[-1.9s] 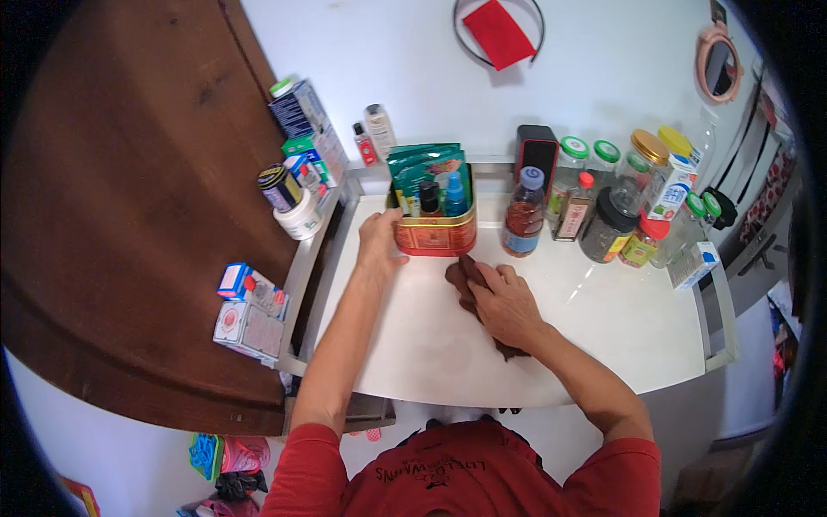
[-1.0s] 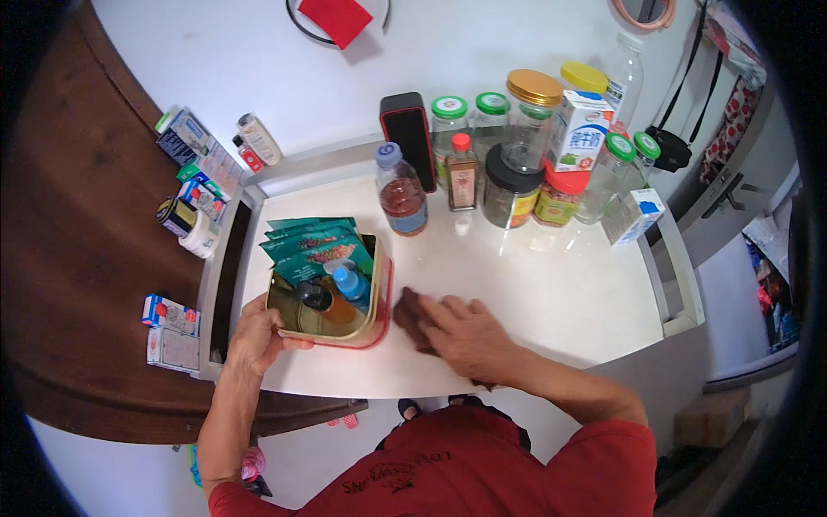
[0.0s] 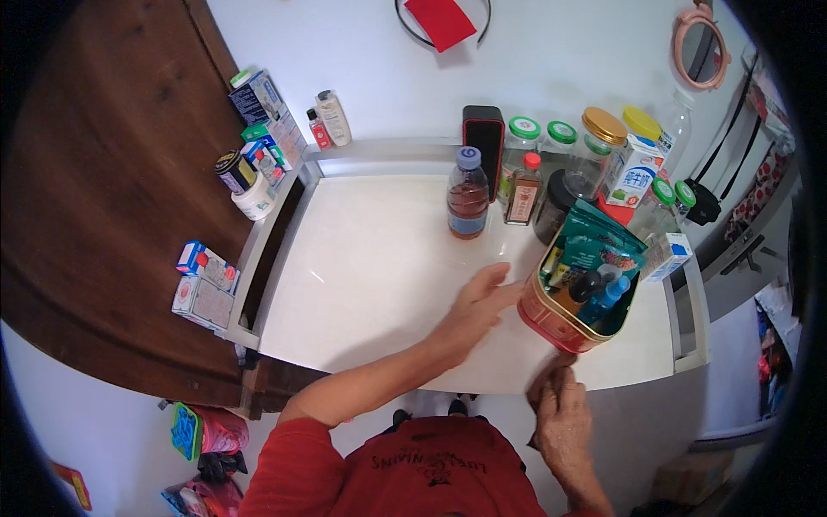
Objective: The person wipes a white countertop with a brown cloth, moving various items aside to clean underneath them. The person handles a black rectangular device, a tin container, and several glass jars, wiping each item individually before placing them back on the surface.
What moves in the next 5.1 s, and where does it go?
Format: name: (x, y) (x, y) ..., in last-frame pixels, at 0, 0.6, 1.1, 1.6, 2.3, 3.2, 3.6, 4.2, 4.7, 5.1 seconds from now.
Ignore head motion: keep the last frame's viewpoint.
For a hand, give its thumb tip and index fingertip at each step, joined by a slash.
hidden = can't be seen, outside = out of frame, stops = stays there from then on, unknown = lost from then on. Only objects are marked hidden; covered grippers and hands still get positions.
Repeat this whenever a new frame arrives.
brown cloth: (548, 385) (413, 243) (404, 202) (329, 219) (335, 330) (323, 227) (333, 330) (478, 298) (437, 320) (432, 304)
plastic bottle with blue label: (468, 196) (468, 196) (468, 196) (468, 196) (468, 196) (468, 196) (468, 196) (468, 196) (470, 191) (381, 178)
left hand: (516, 287)/(507, 273) (325, 332)/(317, 316) (332, 336)/(326, 327) (326, 334)/(317, 323) (305, 323)/(298, 313) (312, 327)/(294, 309) (297, 321)/(287, 302) (419, 263)/(400, 227) (487, 220)/(459, 192) (402, 199)/(373, 182)
right hand: (546, 401)/(558, 373) (417, 244)/(421, 235) (396, 194)/(401, 189) (316, 223)/(317, 216) (347, 343)/(338, 333) (311, 233)/(309, 229) (309, 349)/(298, 330) (474, 317)/(480, 305) (434, 327)/(430, 306) (436, 327)/(429, 304)

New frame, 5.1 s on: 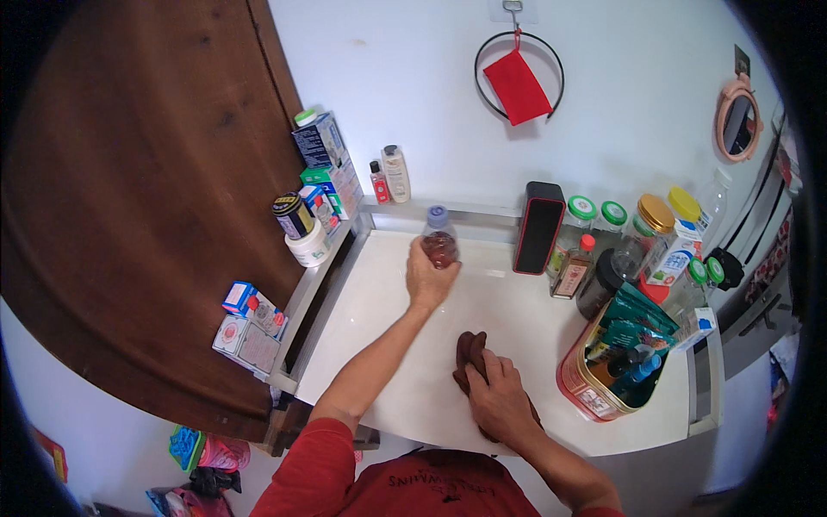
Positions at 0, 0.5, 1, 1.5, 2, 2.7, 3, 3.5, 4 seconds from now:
brown cloth: (476, 368) (477, 368) (441, 314) (424, 266) (473, 277) (486, 347) (490, 338) (484, 332) (443, 324)
plastic bottle with blue label: (439, 240) (372, 218) stops
black rectangular speaker with red trim: (539, 229) (539, 229) (539, 229) (539, 229) (539, 229) (539, 229) (543, 229) (518, 237) (416, 302)
left hand: (453, 261)/(427, 241) (394, 236)/(357, 223) (396, 250)/(357, 238) (418, 319)/(394, 288) (420, 315)/(403, 289) (488, 279)/(468, 249) (544, 239)/(515, 198) (519, 236)/(497, 214) (421, 291)/(416, 284)
right hand: (476, 390)/(473, 368) (479, 388)/(474, 365) (439, 327)/(438, 305) (414, 269)/(417, 261) (467, 277)/(472, 270) (491, 361)/(486, 342) (492, 353)/(491, 332) (486, 349)/(488, 331) (435, 342)/(441, 321)

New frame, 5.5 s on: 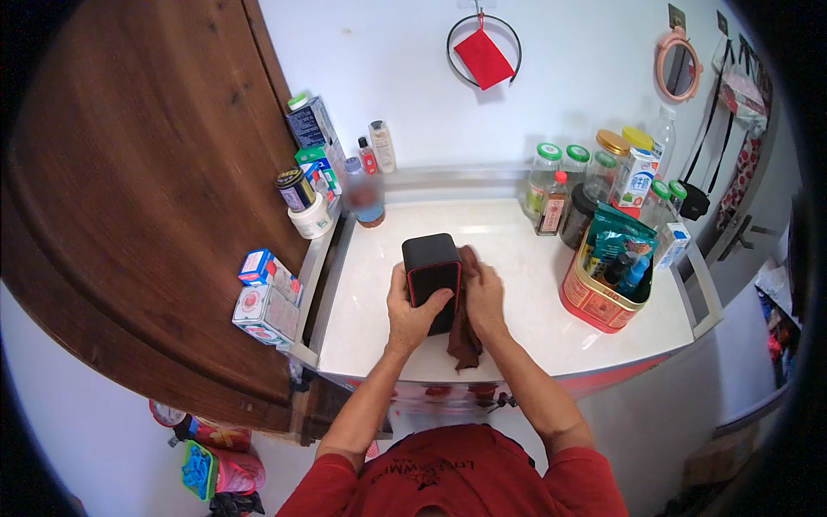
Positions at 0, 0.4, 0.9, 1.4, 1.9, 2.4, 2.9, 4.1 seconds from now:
brown cloth: (465, 310) (423, 289) (403, 270) (451, 373) (445, 365) (394, 263) (454, 372) (474, 293)
black rectangular speaker with red trim: (433, 280) (389, 270) (434, 291) (424, 284) (418, 300) (434, 316) (413, 298) (444, 332)
left hand: (448, 289)/(425, 263) (395, 273)/(398, 262) (395, 271)/(424, 254) (381, 277)/(417, 264) (382, 277)/(430, 272) (395, 277)/(435, 263) (369, 283)/(417, 264) (482, 324)/(448, 283)
right hand: (470, 268)/(467, 267) (431, 308)/(436, 272) (427, 289)/(411, 262) (484, 375)/(462, 362) (454, 381)/(439, 369) (406, 277)/(390, 259) (472, 385)/(460, 374) (498, 312)/(489, 282)

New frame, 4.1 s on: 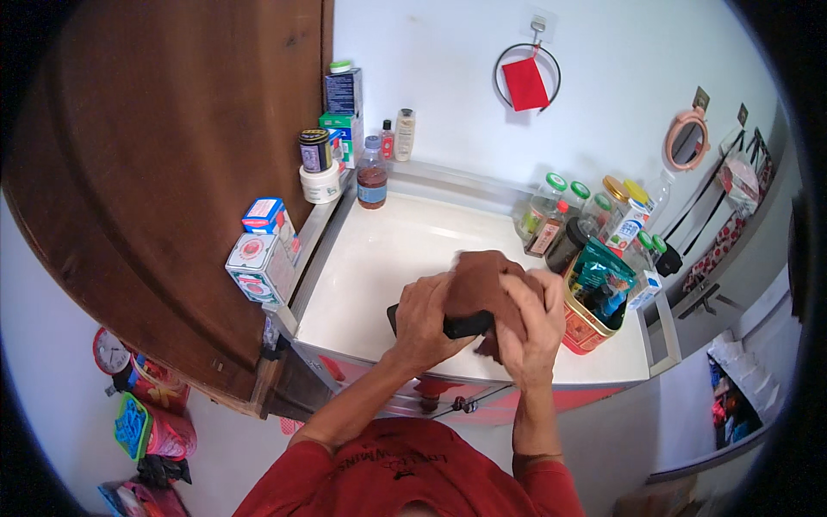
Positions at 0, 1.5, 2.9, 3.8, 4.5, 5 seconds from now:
brown cloth: (488, 287) (527, 291) (470, 326) (482, 334) (475, 343) (472, 346)
black rectangular speaker with red trim: (446, 321) (461, 324) (441, 237) (370, 192) (393, 190) (405, 175)
left hand: (477, 321)/(461, 274) (451, 341)/(453, 309) (466, 272)/(422, 230) (389, 206)/(350, 188) (411, 224)/(377, 204) (419, 207)/(384, 186)
right hand: (504, 310)/(507, 279) (553, 311)/(553, 289) (448, 295)/(455, 264) (474, 327)/(475, 297) (466, 347)/(467, 311) (465, 355)/(464, 318)

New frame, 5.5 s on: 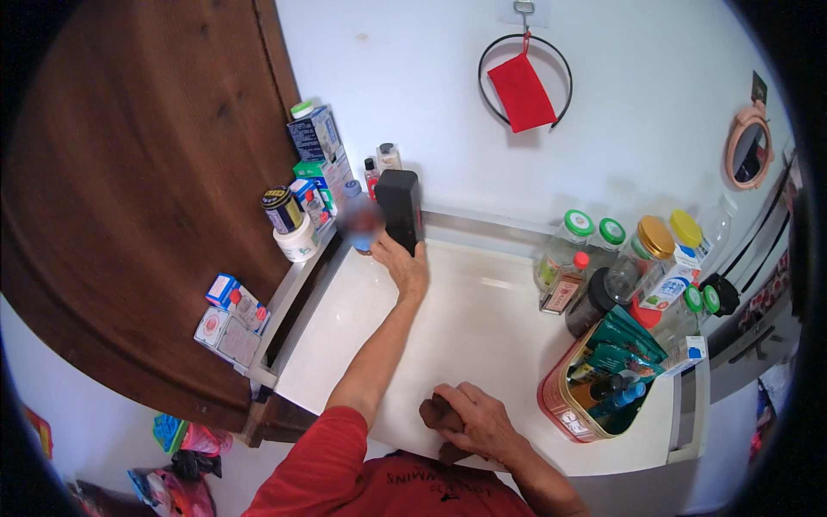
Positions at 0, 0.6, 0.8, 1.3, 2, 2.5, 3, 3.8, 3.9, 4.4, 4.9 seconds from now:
red and gold tin container: (594, 386) (594, 386) (594, 386) (602, 390) (502, 336) (361, 300) (358, 292) stops
brown cloth: (445, 420) (458, 404) (435, 405) (412, 427) (417, 431) (416, 430) (415, 430) (417, 425) (421, 424) (506, 361) (528, 408)
left hand: (420, 247)/(384, 227) (422, 240)/(376, 223) (452, 251)/(430, 227) (573, 365)/(570, 346) (446, 326)/(466, 312) (314, 300)/(325, 281) (379, 328)/(334, 294) (398, 333)/(388, 307) (434, 344)/(428, 317) (549, 299)/(537, 267) (568, 287)/(561, 267)
right hand: (441, 428)/(439, 392) (448, 409)/(453, 374) (429, 420)/(432, 389) (415, 428)/(416, 411) (420, 443)/(416, 427) (421, 444)/(413, 425) (421, 447)/(410, 425) (419, 444)/(415, 422) (429, 438)/(422, 415) (504, 361)/(509, 340) (522, 420)/(527, 406)

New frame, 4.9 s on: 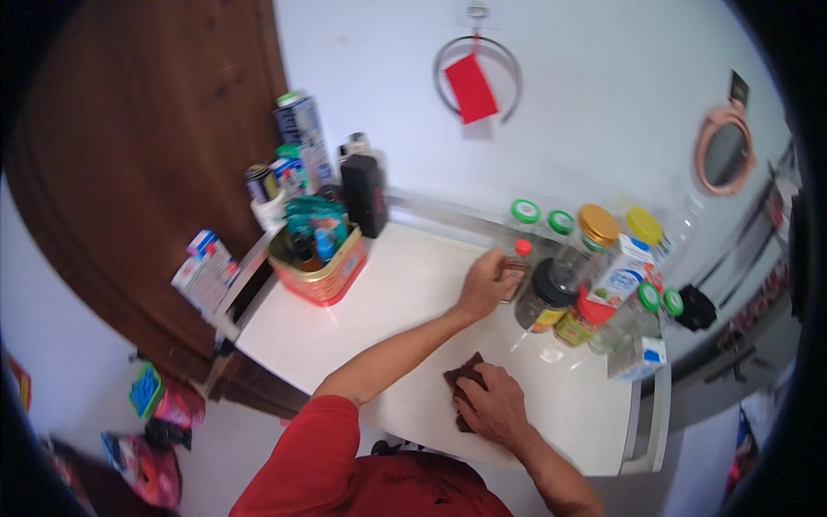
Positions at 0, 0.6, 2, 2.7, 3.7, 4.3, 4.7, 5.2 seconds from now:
brown cloth: (465, 388) (490, 337) (445, 380) (429, 384) (462, 376) (417, 356) (462, 380) (433, 398)
small glass bottle with red cap: (514, 271) (474, 330) (419, 332) (398, 304) (423, 329) (416, 318) (418, 336) (392, 328)
left hand: (516, 275)/(510, 256) (480, 335)/(468, 317) (419, 312)/(423, 298) (402, 298)/(406, 284) (406, 318)/(441, 312) (445, 339)/(431, 318) (389, 311)/(427, 304) (373, 310)/(406, 303)
right hand: (460, 400)/(464, 385) (483, 323)/(497, 295) (431, 371)/(444, 336) (414, 392)/(417, 370) (474, 380)/(467, 351) (441, 371)/(445, 327) (473, 378)/(465, 335) (421, 396)/(426, 366)

